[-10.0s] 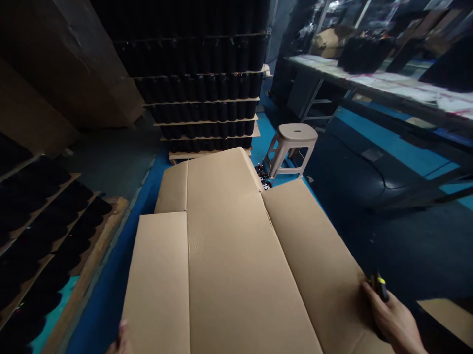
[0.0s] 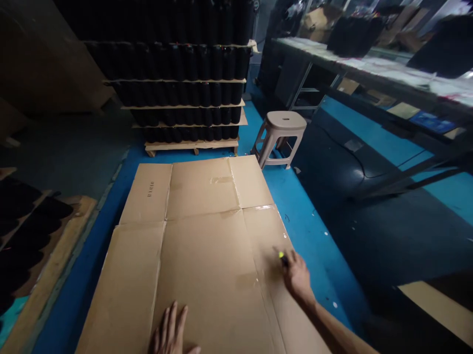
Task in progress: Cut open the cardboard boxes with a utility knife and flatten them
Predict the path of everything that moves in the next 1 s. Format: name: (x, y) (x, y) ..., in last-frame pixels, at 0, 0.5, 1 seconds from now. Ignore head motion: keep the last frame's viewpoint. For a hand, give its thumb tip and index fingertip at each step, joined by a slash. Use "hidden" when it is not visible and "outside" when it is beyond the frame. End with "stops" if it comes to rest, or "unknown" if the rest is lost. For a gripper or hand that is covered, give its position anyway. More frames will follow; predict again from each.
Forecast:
black and yellow utility knife: (283, 258) (291, 256) (299, 254)
left hand: (189, 344)/(183, 310) (188, 343)/(183, 309) (190, 330)/(183, 304)

